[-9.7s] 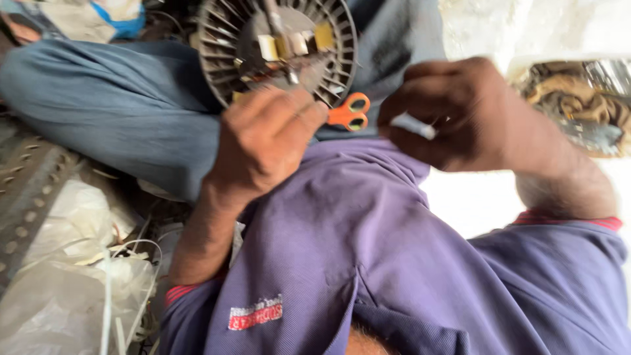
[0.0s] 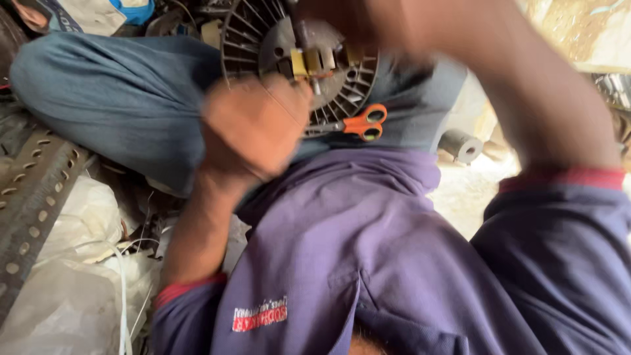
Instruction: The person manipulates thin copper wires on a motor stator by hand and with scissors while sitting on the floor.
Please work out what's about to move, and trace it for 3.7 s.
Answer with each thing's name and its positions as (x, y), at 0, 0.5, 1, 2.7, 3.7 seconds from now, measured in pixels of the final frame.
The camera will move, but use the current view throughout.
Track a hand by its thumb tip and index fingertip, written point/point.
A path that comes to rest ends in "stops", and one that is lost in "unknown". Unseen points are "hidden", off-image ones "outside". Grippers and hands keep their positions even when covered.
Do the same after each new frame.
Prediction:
motor stator with shaft and yellow insulation: (312, 63) (326, 56) hidden (324, 65) (324, 65)
thin copper wire: (282, 101) (338, 110) (341, 74) hidden outside
left hand: (334, 105)/(308, 95) (313, 81)/(309, 75) unknown
right hand: (348, 52)/(348, 37) (371, 130)/(389, 124) (391, 108)/(407, 103) (391, 37)/outside outside

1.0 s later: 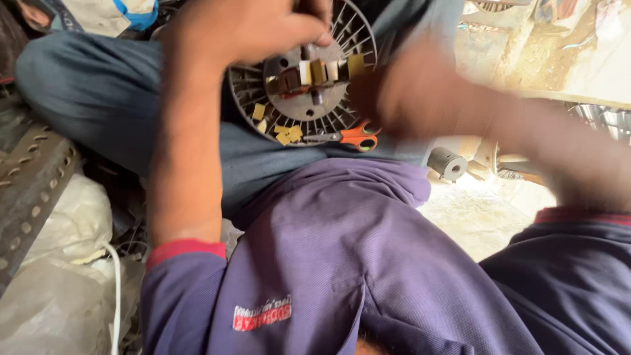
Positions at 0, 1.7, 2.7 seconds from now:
thin copper wire: (349, 85) hidden outside
right hand: (395, 120)/(411, 115) (399, 53)/(414, 19) (622, 39)/(598, 29)

